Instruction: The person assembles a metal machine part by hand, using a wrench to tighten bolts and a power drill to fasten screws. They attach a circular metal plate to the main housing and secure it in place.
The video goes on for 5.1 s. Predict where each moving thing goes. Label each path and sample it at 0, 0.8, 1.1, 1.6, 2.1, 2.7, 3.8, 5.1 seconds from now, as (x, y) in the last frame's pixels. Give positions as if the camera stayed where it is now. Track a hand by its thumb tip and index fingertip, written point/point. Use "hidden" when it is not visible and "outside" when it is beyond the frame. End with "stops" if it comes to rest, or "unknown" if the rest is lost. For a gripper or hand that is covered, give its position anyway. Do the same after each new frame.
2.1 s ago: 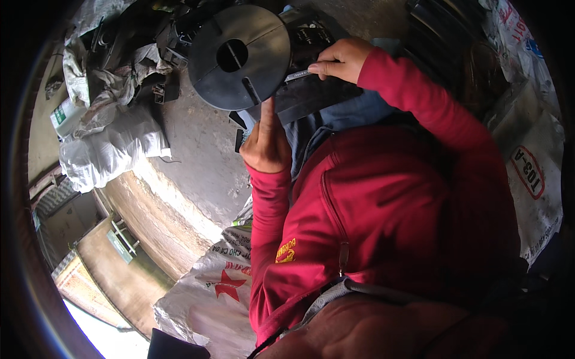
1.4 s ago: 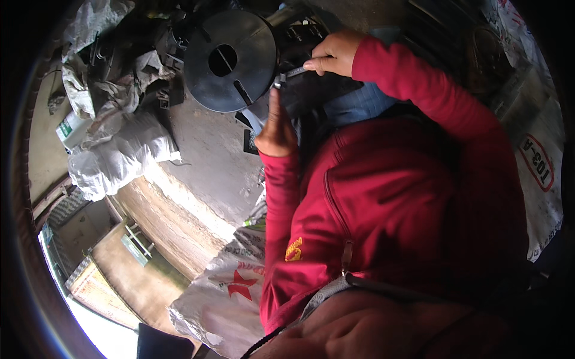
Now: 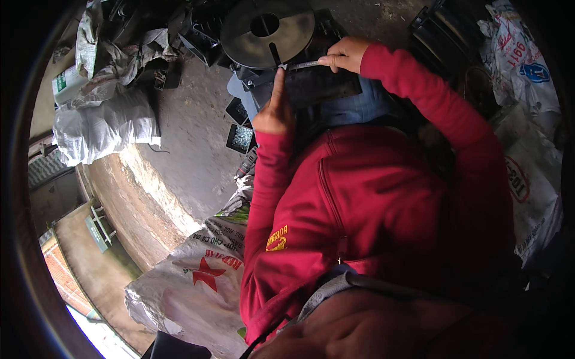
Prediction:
silver combination wrench: (310, 64) (310, 67) (306, 65) (310, 65) (309, 66) (311, 64) (312, 64) (332, 98)
silver combination wrench: (282, 70) (272, 79) (279, 77) (289, 80) (292, 98) (289, 80) (289, 83) (306, 134)
left hand: (283, 101)/(280, 73) (273, 108)/(263, 82) (276, 108)/(272, 80) (281, 109)/(281, 84) (281, 110)/(282, 85) (280, 109)/(279, 86) (283, 111)/(280, 87) (300, 138)/(295, 127)
right hand: (319, 66)/(338, 73) (318, 66)/(336, 81) (311, 62)/(338, 72) (314, 63)/(344, 73) (313, 65)/(344, 75) (316, 62)/(346, 72) (316, 64)/(348, 73) (343, 92)/(363, 107)

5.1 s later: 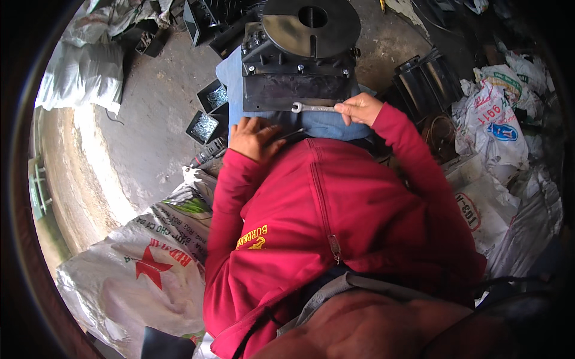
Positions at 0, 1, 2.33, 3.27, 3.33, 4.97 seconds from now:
black machine housing with round plate: (301, 59) (287, 18) (287, 7) (287, 42) stops
silver combination wrench: (322, 109) (216, 55) (239, 10) (289, 72) (289, 71) (274, 59)
left hand: (278, 139)/(277, 126) (226, 64)/(226, 56) (235, 17)/(246, 9) (279, 67)/(283, 44) (274, 72)/(282, 47) (259, 83)/(273, 55)
right hand: (335, 106)/(347, 125) (325, 24)/outside (321, 14)/outside (317, 61)/(323, 15) (318, 62)/(323, 17) (317, 67)/(326, 21)

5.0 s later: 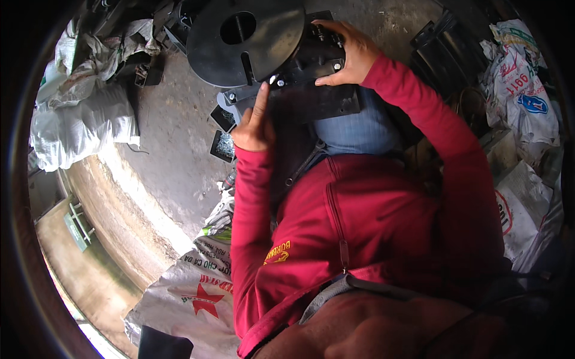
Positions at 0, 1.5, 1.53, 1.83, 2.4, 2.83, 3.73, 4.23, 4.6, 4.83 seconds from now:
black machine housing with round plate: (280, 65) (285, 63) (284, 62) (283, 62) (280, 61) (278, 59) (280, 55) (279, 63) (279, 54) (291, 55)
silver combination wrench: (268, 87) (274, 85) (268, 87) (273, 86) (269, 82) (268, 79) (277, 78) (275, 84) (184, 131) (178, 148)
left hand: (260, 115)/(264, 86) (262, 115)/(261, 89) (262, 114)/(260, 88) (257, 114)/(263, 87) (259, 110)/(261, 84) (262, 105)/(263, 78) (269, 106)/(269, 79) (264, 107)/(264, 82) (194, 147)/(196, 129) (174, 169)/(182, 148)
right hand: (319, 79)/(314, 23) (320, 74)/(317, 22) (321, 74)/(317, 22) (318, 74)/(316, 22) (316, 76)/(313, 22) (315, 74)/(311, 22) (316, 76)/(314, 24) (314, 77)/(312, 24) (315, 59)/(308, 5) (343, 51)/(322, 18)

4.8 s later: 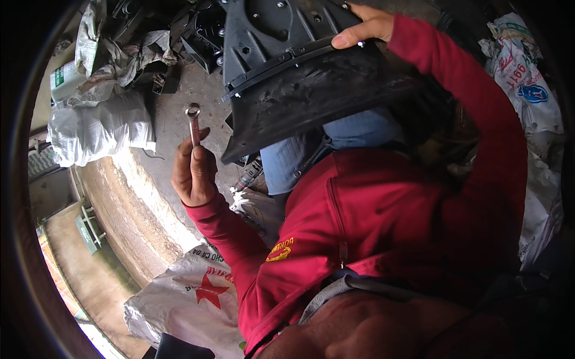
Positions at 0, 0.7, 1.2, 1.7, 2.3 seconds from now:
black machine housing with round plate: (295, 56) (306, 85) (307, 97) (310, 108) (307, 105)
silver combination wrench: (195, 133) (226, 98) (256, 130) (268, 159) (263, 124)
left hand: (190, 150)/(198, 134) (200, 93)/(225, 90) (257, 133)/(272, 125) (279, 149)/(292, 136) (247, 100)/(257, 94)
right hand: (337, 47)/(320, 23) (345, 89)/(335, 56) (347, 106)/(338, 60) (349, 119)/(346, 64) (345, 115)/(344, 62)

